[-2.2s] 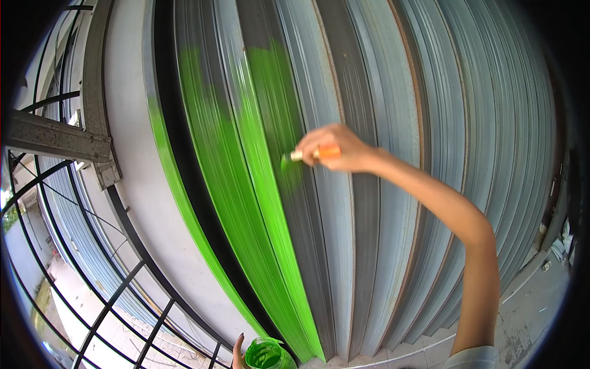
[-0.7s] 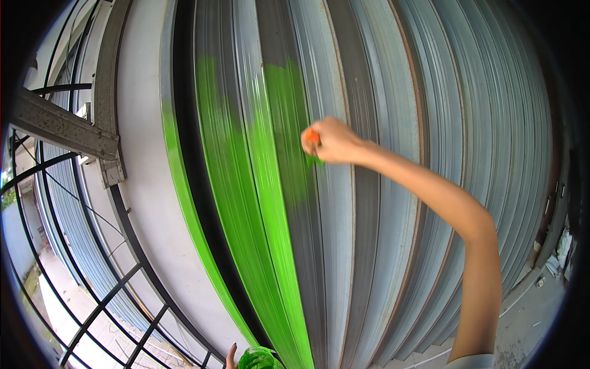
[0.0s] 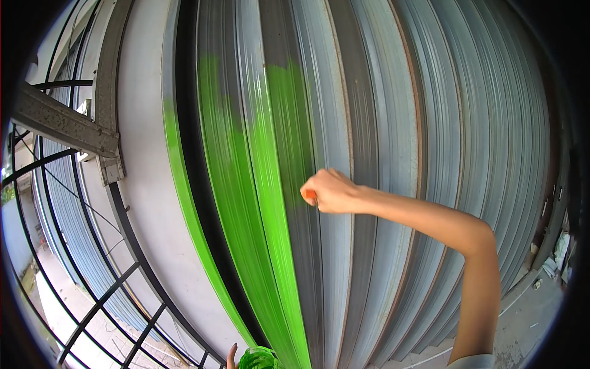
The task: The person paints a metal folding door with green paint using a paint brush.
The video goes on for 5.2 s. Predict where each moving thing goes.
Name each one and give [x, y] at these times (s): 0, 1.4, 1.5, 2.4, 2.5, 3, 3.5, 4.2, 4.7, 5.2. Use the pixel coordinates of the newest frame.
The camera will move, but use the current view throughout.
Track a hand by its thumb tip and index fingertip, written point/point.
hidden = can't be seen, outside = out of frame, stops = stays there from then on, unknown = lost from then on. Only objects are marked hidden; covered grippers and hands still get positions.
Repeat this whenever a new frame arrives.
paint brush with orange-tipped wooden handle: [309, 195] [321, 128] [324, 161] [324, 259] [324, 229] [315, 229] [354, 317] outside outside outside
small plastic tub of green paint: [259, 360] [260, 358] [259, 358] [247, 357] [247, 358] outside outside outside outside outside
left hand: outside/[236, 347] outside/[239, 345] outside/[238, 345] outside/[224, 341] outside/[227, 341] outside/[232, 354] outside/[244, 356] outside/[287, 365] outside/[257, 361] outside/[242, 359]
right hand: [323, 196]/[318, 202] [318, 131]/[315, 130] [322, 165]/[320, 166] [337, 258]/[334, 266] [331, 230]/[332, 237] [319, 235]/[320, 240] [350, 322]/[346, 317] outside outside outside

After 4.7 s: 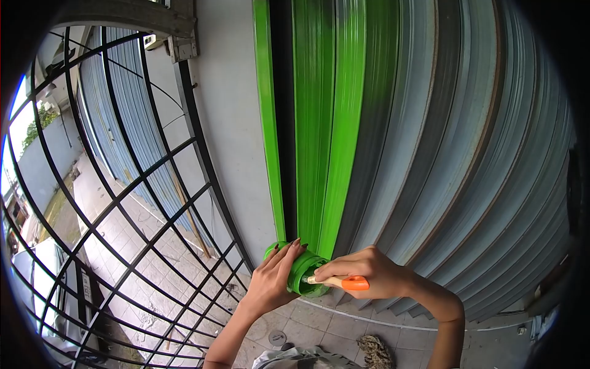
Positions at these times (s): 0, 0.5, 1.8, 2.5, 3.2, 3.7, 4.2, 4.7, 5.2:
paint brush with orange-tipped wooden handle: [332, 280] [300, 281] [416, 201] [373, 199] [371, 197] [381, 148] [398, 61] [380, 139] [383, 133]
small plastic tub of green paint: [300, 269] [280, 263] [368, 222] [335, 239] [331, 247] [328, 253] stops
left hand: [303, 284]/[296, 241] [284, 279]/[280, 237] [379, 238]/[343, 191] [349, 257]/[311, 210] unknown
right hand: [333, 283]/[318, 279] [304, 281]/[292, 281] [412, 209]/[414, 206] [374, 201]/[370, 203] [373, 200]/[369, 202] [383, 153]/[380, 155] [400, 61]/[393, 62] [382, 140]/[375, 140] [385, 140]/[382, 139]

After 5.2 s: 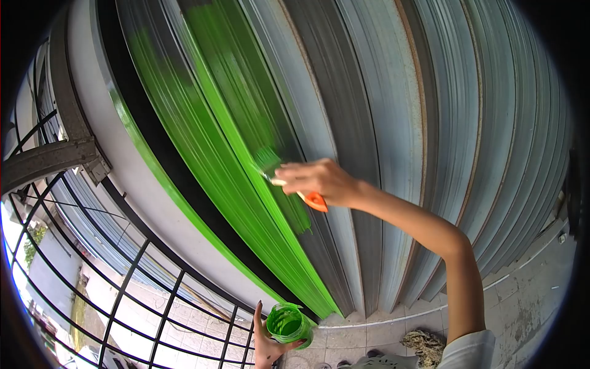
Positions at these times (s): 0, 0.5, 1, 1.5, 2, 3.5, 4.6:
paint brush with orange-tipped wooden handle: [288, 182] [290, 123] [302, 175] [311, 192] [278, 96] [325, 238] [302, 159]
small plastic tub of green paint: [289, 325] [291, 323] [289, 320] [287, 322] [289, 320] [289, 324] [276, 331]
left hand: [306, 342]/[262, 303] [307, 339]/[265, 300] [304, 337]/[262, 298] [304, 339]/[261, 301] [305, 337]/[262, 299] [306, 342]/[263, 303] [291, 348]/[251, 306]
right hand: [294, 188]/[288, 189] [297, 130]/[290, 130] [305, 173]/[310, 179] [321, 198]/[321, 199] [285, 96]/[285, 104] [329, 244]/[329, 247] [304, 162]/[308, 167]

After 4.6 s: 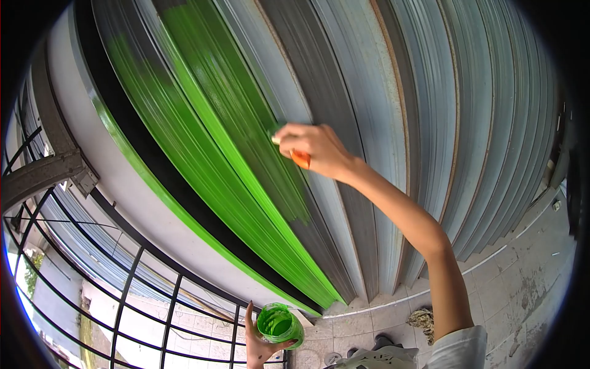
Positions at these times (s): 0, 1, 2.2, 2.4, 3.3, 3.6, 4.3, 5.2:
paint brush with orange-tipped wooden handle: [287, 147] [277, 168] [330, 275] [312, 248] [291, 216] [307, 243] [298, 174] [266, 143]
small plastic tub of green paint: [279, 325] [271, 331] [273, 336] stops
left hand: [296, 341]/[251, 302] [288, 347]/[244, 308] [287, 351]/[248, 314] [288, 352]/[248, 314] [290, 349]/[251, 309] [290, 352]/[251, 313] [291, 350]/[252, 312] [287, 353]/[248, 313]
right hand: [289, 149]/[293, 154] [280, 174]/[286, 179] [329, 275]/[327, 278] [313, 250]/[311, 252] [292, 217]/[293, 223] [307, 250]/[307, 253] [302, 182]/[304, 187] [275, 140]/[273, 150]

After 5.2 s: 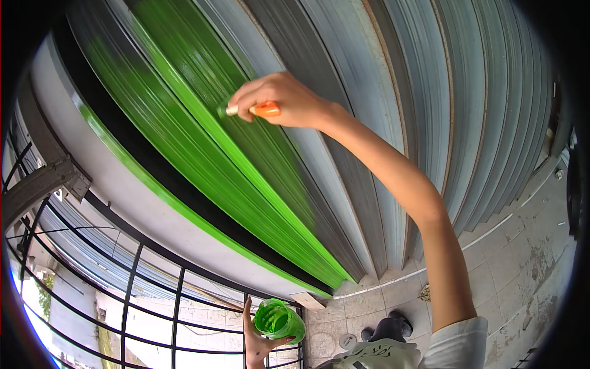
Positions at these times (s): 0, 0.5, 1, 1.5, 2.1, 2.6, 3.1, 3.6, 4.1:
paint brush with orange-tipped wooden handle: [245, 110] [317, 230] [254, 91] [324, 223] [213, 36] [314, 208] [303, 159] [327, 212] [328, 230]
right hand: [255, 106]/[253, 116] [318, 235]/[319, 238] [260, 91]/[264, 100] [330, 228]/[332, 231] [218, 34]/[221, 42] [321, 216]/[321, 219] [306, 167]/[306, 169] [330, 213]/[329, 217] [329, 236]/[330, 238]

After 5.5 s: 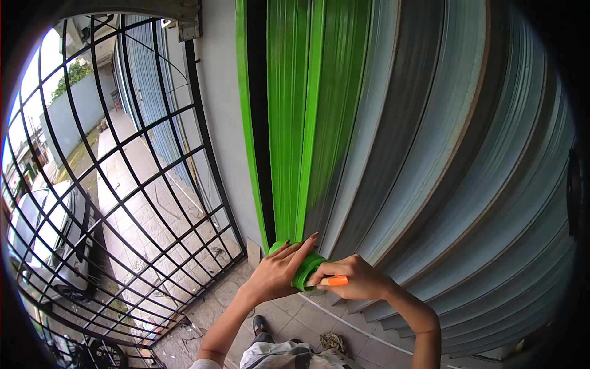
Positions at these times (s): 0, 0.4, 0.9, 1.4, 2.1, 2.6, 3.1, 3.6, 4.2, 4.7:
paint brush with orange-tipped wooden handle: [322, 281] [339, 259] [313, 245] [310, 239] [308, 212] [285, 228] [318, 227] [319, 221] [348, 197] [341, 204]
small plastic tub of green paint: [298, 266] [297, 260] [291, 239] [283, 218] [289, 203] [289, 204] [292, 209] [294, 208] [282, 208] [269, 216]
left hand: [305, 282]/[312, 235] [298, 283]/[280, 225] [291, 257]/[278, 207] [281, 237]/[274, 189] [290, 223]/[282, 176] [288, 222]/[278, 173] [294, 228]/[283, 182] [296, 226]/[285, 181] [284, 226]/[273, 182] [269, 233]/[262, 192]
right hand: [321, 286]/[316, 280] [328, 266]/[332, 259] [304, 248]/[307, 237] [310, 238]/[315, 235] [301, 209]/[306, 205] [284, 238]/[280, 226] [315, 223]/[320, 222] [312, 217]/[317, 215] [346, 196]/[351, 201] [340, 198]/[344, 205]

